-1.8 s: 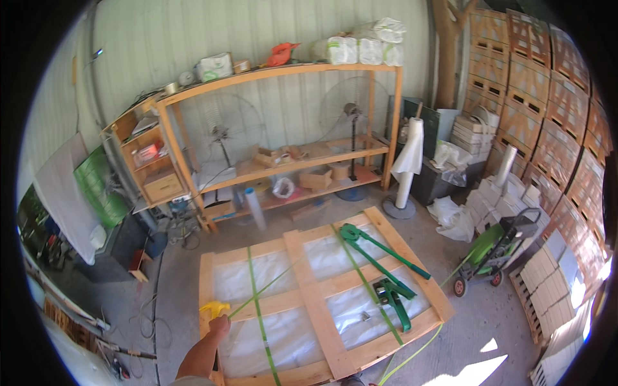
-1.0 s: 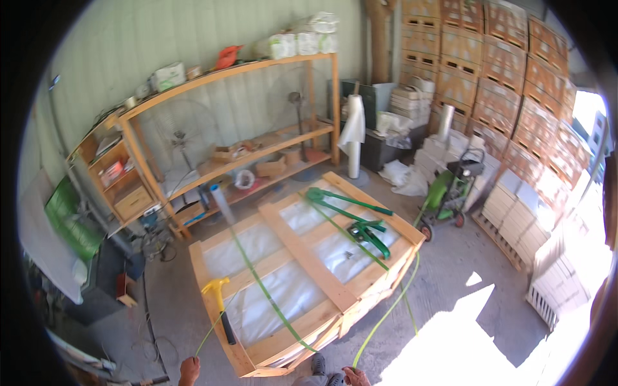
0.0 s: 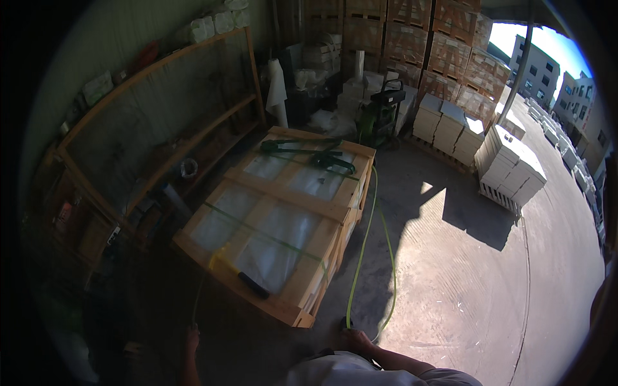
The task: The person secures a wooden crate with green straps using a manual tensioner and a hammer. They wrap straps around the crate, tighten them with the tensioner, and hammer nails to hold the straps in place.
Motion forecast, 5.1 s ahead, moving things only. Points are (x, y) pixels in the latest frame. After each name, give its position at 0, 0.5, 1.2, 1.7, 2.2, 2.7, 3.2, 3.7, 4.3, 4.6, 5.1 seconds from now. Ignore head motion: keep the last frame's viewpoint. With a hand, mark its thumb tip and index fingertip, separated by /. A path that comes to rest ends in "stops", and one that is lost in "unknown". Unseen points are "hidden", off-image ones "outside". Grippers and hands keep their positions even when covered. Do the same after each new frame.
long green plastic strap: (361, 256) (349, 257) (349, 232) (366, 237) (362, 260) (369, 247) (364, 250) (365, 254) (376, 260) (388, 261) (378, 247)
left hand: (194, 325)/(197, 331) (185, 340)/(189, 346) (154, 298)/(155, 301) (217, 340)/(213, 336) (236, 344)/(232, 340) (254, 351)/(251, 352) (264, 359)/(264, 361) (257, 360)/(259, 362) (247, 360)/(247, 363) (248, 355)/(247, 357) (277, 356)/(272, 356)
right hand: (345, 341)/(343, 338) (348, 336)/(345, 336) (344, 341)/(343, 343) (338, 345)/(340, 347) (332, 327)/(338, 336) (365, 328)/(358, 337) (368, 312)/(368, 317) (363, 318)/(362, 320) (369, 319)/(363, 326) (388, 322)/(389, 332) (383, 317)/(390, 324)

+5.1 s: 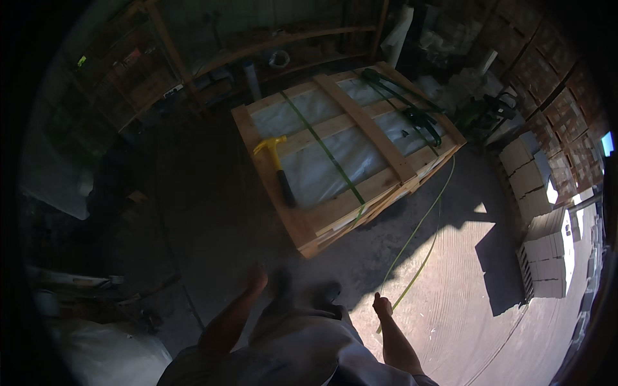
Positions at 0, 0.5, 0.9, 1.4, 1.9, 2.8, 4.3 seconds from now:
long green plastic strap: (417, 228) (395, 221) (401, 222) (394, 223) (420, 258) (377, 233) (380, 234)
left hand: (263, 268)/(258, 265) (255, 270)/(255, 273) (258, 292)/(256, 294) (309, 285)/(307, 287) (326, 284)/(328, 288) (338, 256)/(342, 265) (336, 259)/(336, 265)
right hand: (375, 294)/(376, 305) (371, 272)/(372, 281) (382, 266)/(382, 274) (377, 291)/(374, 294) (388, 300)/(386, 299) (325, 293)/(325, 291) (332, 320)/(336, 314)

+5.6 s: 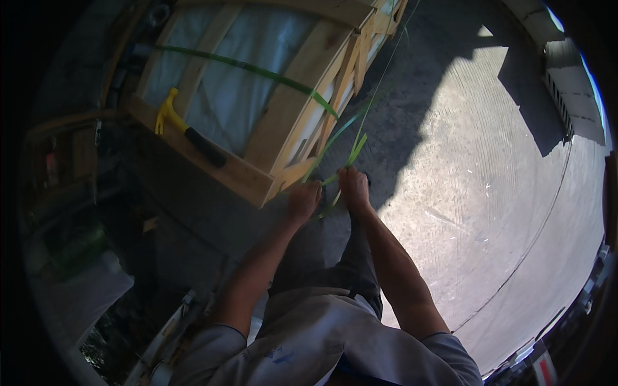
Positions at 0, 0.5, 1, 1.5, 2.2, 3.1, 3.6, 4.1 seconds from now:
long green plastic strap: (362, 125) (356, 124) (357, 111) (367, 81) (383, 64) (383, 68) (379, 76) (368, 87)
left hand: (321, 188)/(318, 185) (317, 179)/(315, 180) (318, 177)/(313, 182) (321, 174)/(316, 177) (324, 179)/(319, 186) stops
right hand: (341, 175)/(342, 175) (308, 221)/(310, 214) (289, 219)/(288, 211) (358, 186)/(357, 182) outside outside outside (312, 18)/(324, 20)

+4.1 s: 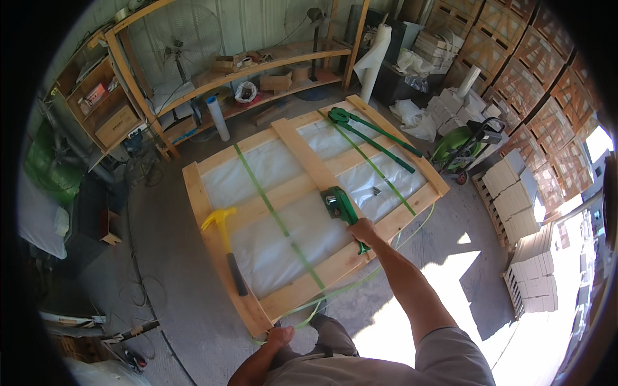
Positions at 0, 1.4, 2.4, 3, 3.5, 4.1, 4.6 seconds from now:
long green plastic strap: (352, 284) (315, 312) (312, 302) (321, 305) (321, 302) (325, 300) (333, 304)
green manual strap tensioner: (344, 209) (313, 338) (304, 332) (305, 332) (298, 335) (298, 338) (313, 337)
left hand: (295, 332)/(289, 333) (288, 327)/(281, 332) (286, 325)/(277, 331) (288, 327)/(280, 329) (288, 332)/(281, 329) (290, 334)/(283, 332) (294, 339)/(287, 336)
right hand: (348, 229)/(354, 234) (303, 356)/(303, 361) (296, 350)/(295, 355) (289, 348)/(285, 349) (304, 346)/(297, 353) (312, 349)/(304, 354) (310, 339)/(309, 345)

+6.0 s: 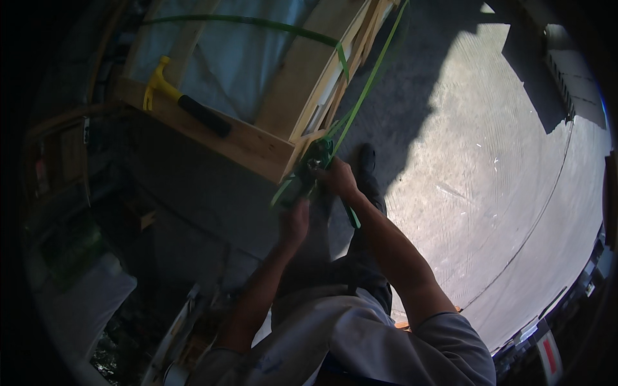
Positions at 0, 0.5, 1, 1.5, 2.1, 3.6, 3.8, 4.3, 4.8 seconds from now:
long green plastic strap: (355, 111) (332, 118) (331, 121) (323, 116) (322, 111) (338, 62) (336, 63) (341, 55) (340, 56)
green manual strap tensioner: (313, 166) (312, 163) (313, 164) (311, 164) (322, 148) (311, 149) stops
left hand: (309, 203)/(305, 204) (287, 196)/(286, 195) (305, 196)/(305, 200) (306, 200)/(304, 198) (311, 207)/(309, 209) (311, 180)/(304, 184) (317, 179)/(310, 182) stops
right hand: (315, 171)/(326, 166) (310, 173)/(324, 168) (309, 176)/(321, 171) (313, 175)/(318, 176) (318, 156)/(320, 153) (340, 168)/(340, 166) (355, 145)/(355, 147) (356, 146)/(356, 147) (361, 160)/(366, 164)

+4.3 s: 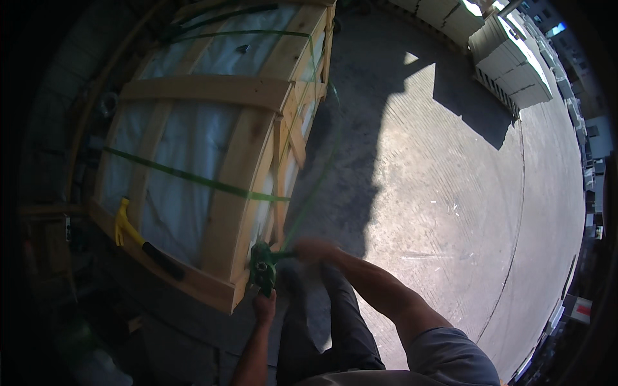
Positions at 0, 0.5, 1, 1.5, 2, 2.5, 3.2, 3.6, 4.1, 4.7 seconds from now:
long green plastic strap: (280, 164) (279, 166) (283, 191) (193, 216) stops
yellow claw hammer with black grip: (143, 243) (143, 243) (143, 243) (143, 243) (143, 243) (145, 239) (135, 233) (76, 234) (87, 201) (103, 209)
left hand: (274, 289)/(269, 289) (273, 289)/(270, 291) (276, 288)/(270, 288) (301, 308)/(289, 300) (272, 323)/(273, 323) (231, 366)/(232, 365) (183, 330)/(187, 330) (156, 312)/(160, 313) (119, 291)/(123, 292) (138, 300)/(142, 299)
right hand: (303, 257)/(304, 258) (310, 267)/(316, 269) (313, 281)/(317, 280) (324, 273)/(325, 264) (225, 276)/(221, 268) (185, 252)/(184, 236) (151, 226)/(158, 224) (93, 221)/(97, 228) (102, 201)/(104, 199) (117, 204)/(122, 201)

